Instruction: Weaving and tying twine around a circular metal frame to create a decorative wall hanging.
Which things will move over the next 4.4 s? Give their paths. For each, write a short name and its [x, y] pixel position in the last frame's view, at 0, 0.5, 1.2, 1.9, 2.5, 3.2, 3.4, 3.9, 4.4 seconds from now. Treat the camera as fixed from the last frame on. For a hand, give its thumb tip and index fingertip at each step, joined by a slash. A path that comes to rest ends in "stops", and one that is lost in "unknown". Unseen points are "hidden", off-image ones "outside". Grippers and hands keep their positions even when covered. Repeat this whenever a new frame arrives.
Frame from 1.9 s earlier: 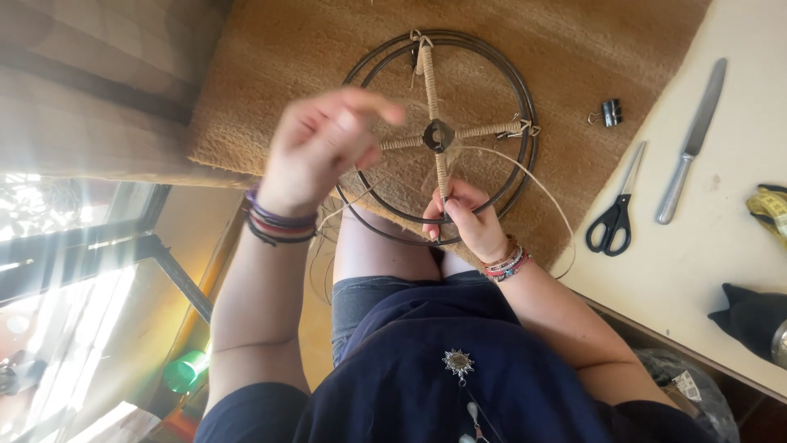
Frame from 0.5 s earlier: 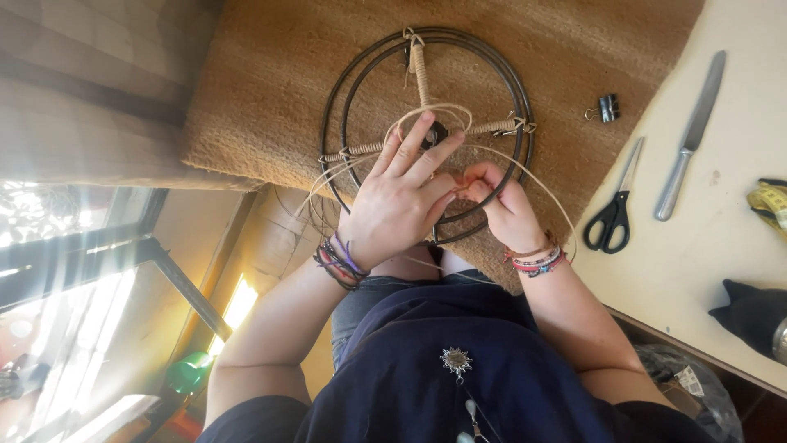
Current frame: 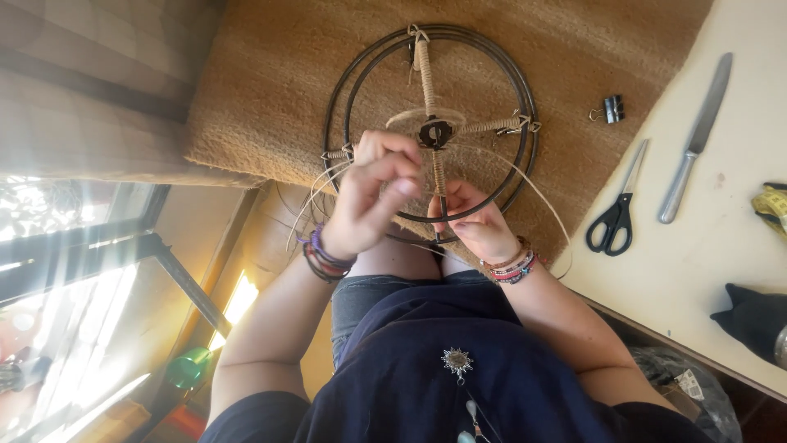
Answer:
long beige twine strand: [492, 153] [483, 155] [498, 164] [480, 156] [485, 158] [475, 156] [475, 151] [478, 143] [496, 139]
left hand: [412, 184]/[418, 197] [415, 187]/[408, 184] [449, 185]/[477, 179] [438, 200]/[435, 196] [468, 200]/[449, 194] [407, 196]/[403, 197] [424, 195]/[414, 191] [429, 166]/[420, 164] [467, 199]/[455, 200]
right hand: [452, 233]/[439, 197] [454, 232]/[418, 186] [437, 194]/[428, 205] [433, 185]/[435, 183] [491, 180]/[479, 190] [443, 231]/[436, 203] [440, 232]/[428, 207] [479, 185]/[470, 199] [475, 191]/[474, 197]

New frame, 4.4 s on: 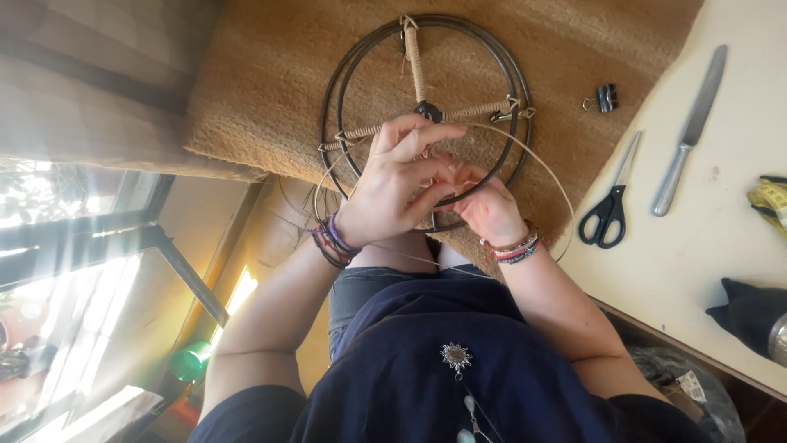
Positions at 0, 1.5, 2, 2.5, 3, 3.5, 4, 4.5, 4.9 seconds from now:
long beige twine strand: [486, 128] [464, 140] [466, 139] [475, 146] [474, 145] [472, 154] [469, 149] [466, 148] [464, 144]
black binder clip: [605, 98] [605, 98] [605, 98] [605, 98] [605, 98] [605, 98] [605, 98] [594, 102] [566, 155]
left hand: [455, 185]/[444, 186] [419, 178]/[411, 161] [423, 156]/[403, 156] [459, 181]/[445, 177] [454, 190]/[440, 186] [449, 192]/[435, 198] [429, 201]/[417, 197] [421, 203]/[404, 195] [393, 176]/[405, 193]
right hand: [467, 181]/[466, 188] [428, 195]/[413, 195] [463, 182]/[457, 188] [475, 175]/[467, 183] [443, 174]/[428, 175] [471, 184]/[467, 154] [464, 195]/[451, 196] [588, 127]/[585, 104] [583, 166]/[587, 171]

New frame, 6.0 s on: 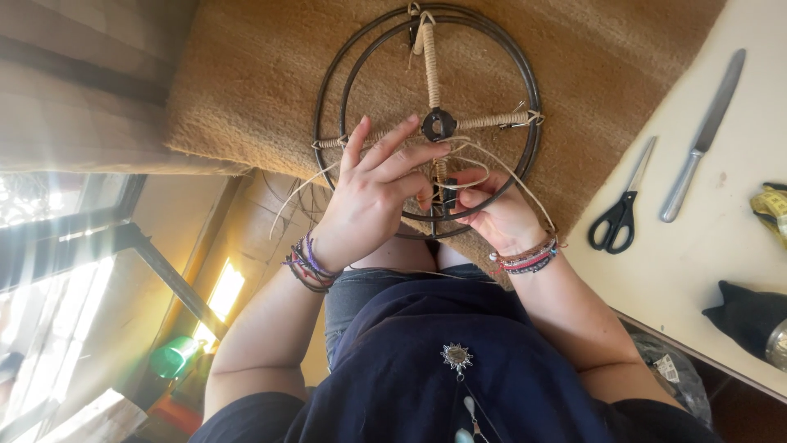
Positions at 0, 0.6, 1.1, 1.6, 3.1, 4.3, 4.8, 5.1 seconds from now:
long beige twine strand: [480, 149] [483, 154] [483, 155] [485, 180] [452, 147] [469, 146] [458, 142] [465, 177]
left hand: [400, 187]/[417, 206] [429, 193]/[425, 198] [355, 179]/[321, 136] [391, 183]/[390, 170] [467, 202]/[462, 195] [389, 211]/[381, 196] [399, 148]/[394, 140] [449, 174]/[443, 169]
right hand: [461, 197]/[455, 179] [470, 187]/[452, 174] [483, 243]/[458, 234] [523, 231]/[509, 229] [471, 165]/[462, 159] [482, 164]/[483, 149] [483, 143]/[475, 143] [482, 174]/[485, 185]

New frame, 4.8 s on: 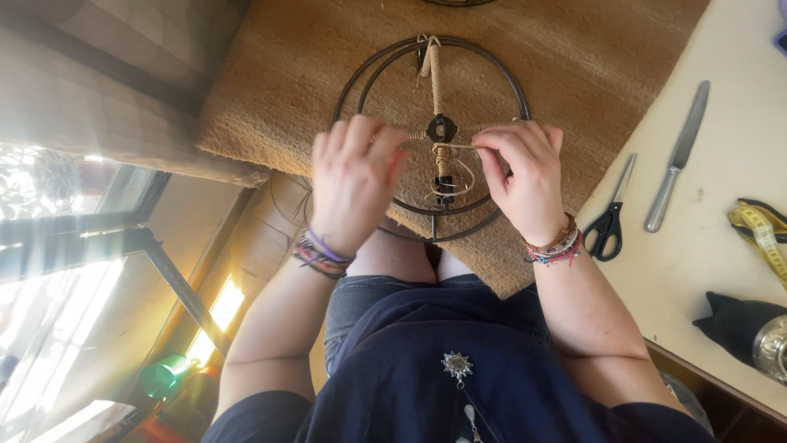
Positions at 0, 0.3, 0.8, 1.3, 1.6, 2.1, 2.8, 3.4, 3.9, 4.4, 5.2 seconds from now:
long beige twine strand: [457, 146] [463, 177] [477, 212] [476, 215] [520, 160] [470, 244] [430, 246] [447, 176] [474, 166] [473, 209] [474, 204]
left hand: [405, 148]/[401, 140] [449, 169]/[443, 166] [440, 218]/[440, 216] [397, 226]/[412, 218] [476, 286]/[480, 225] [424, 252]/[428, 250] [433, 262]/[436, 237] [455, 200]/[449, 193] [383, 161]/[398, 152] [363, 177]/[368, 169] [362, 210]/[362, 204]
right hand: [479, 146]/[471, 146] [478, 174]/[481, 185] [497, 218]/[526, 214] [538, 212]/[560, 222] [459, 251]/[493, 249] [489, 249]/[517, 244] [430, 249]/[446, 243] [461, 180]/[453, 173] [537, 165]/[527, 189] [495, 197]/[519, 202] [601, 186]/[606, 214]

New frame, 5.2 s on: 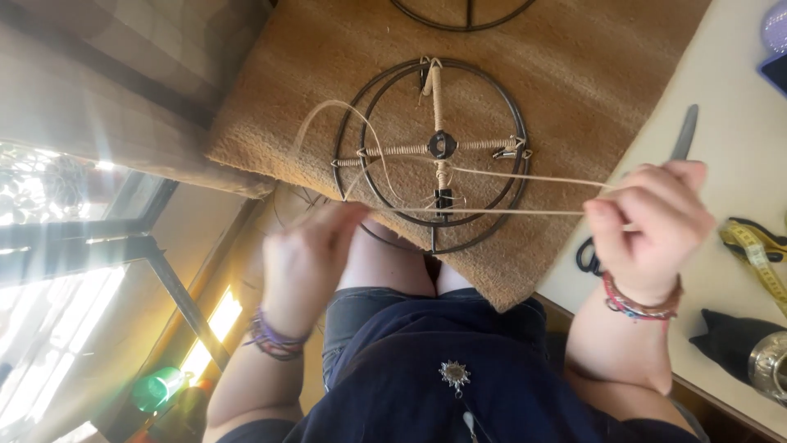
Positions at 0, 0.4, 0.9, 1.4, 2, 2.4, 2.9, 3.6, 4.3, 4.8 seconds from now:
long beige twine strand: [473, 212] [470, 213] [470, 206] [449, 243] [471, 195] [466, 186] [440, 166] [486, 197] [493, 239] [470, 227]
left hand: [365, 216]/[365, 211] [378, 218]/[392, 215] [362, 207]/[357, 212] [434, 232]/[429, 230] [454, 155]/[447, 167] [451, 154]/[441, 168] [426, 170]/[431, 168] [447, 250]/[446, 251] [397, 222]/[398, 184] [469, 292]/[476, 220]
right hand: [594, 196]/[600, 223] [548, 204]/[568, 225] [549, 202]/[568, 217] [465, 228]/[475, 229] [490, 183]/[490, 182] [484, 174]/[485, 175] [447, 164]/[449, 162] [472, 258]/[500, 247] [550, 221]/[570, 221] [459, 251]/[490, 247]

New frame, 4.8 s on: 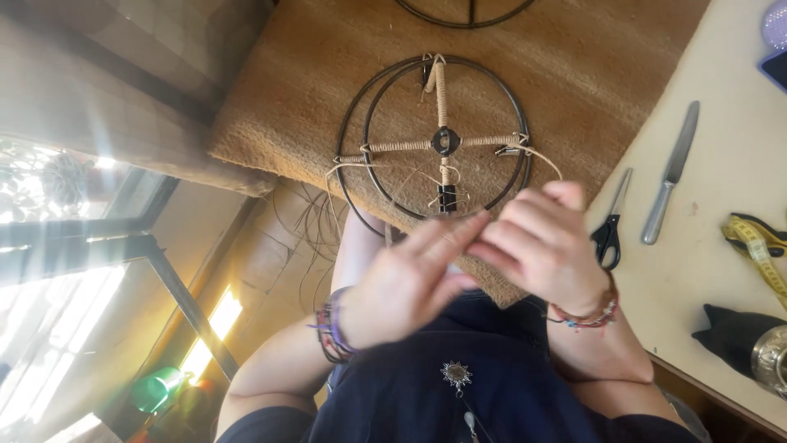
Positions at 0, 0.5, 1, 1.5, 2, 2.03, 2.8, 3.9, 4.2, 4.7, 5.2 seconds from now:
long beige twine strand: [473, 221] [464, 222] [459, 219] [450, 171] [466, 167] [467, 165] [454, 183] [469, 199] [475, 221] [466, 176] [427, 171]
left hand: [473, 285]/[479, 214] [404, 227]/[423, 226] [388, 215]/[387, 198] [367, 175]/[369, 160] [413, 175]/[409, 156] [417, 172]/[414, 155] [459, 219]/[460, 170] [322, 191]/[325, 198] [433, 232]/[455, 223] [336, 183]/[361, 176] [298, 155]/[292, 169]
right hand: [462, 245]/[492, 241] [497, 229]/[523, 228] [511, 215]/[527, 215] [458, 179]/[462, 170] [500, 153]/[492, 166] [504, 149]/[498, 164] [456, 203]/[462, 195] [607, 199]/[618, 205] [500, 215]/[514, 216] [549, 186]/[561, 188] [527, 182]/[531, 180]

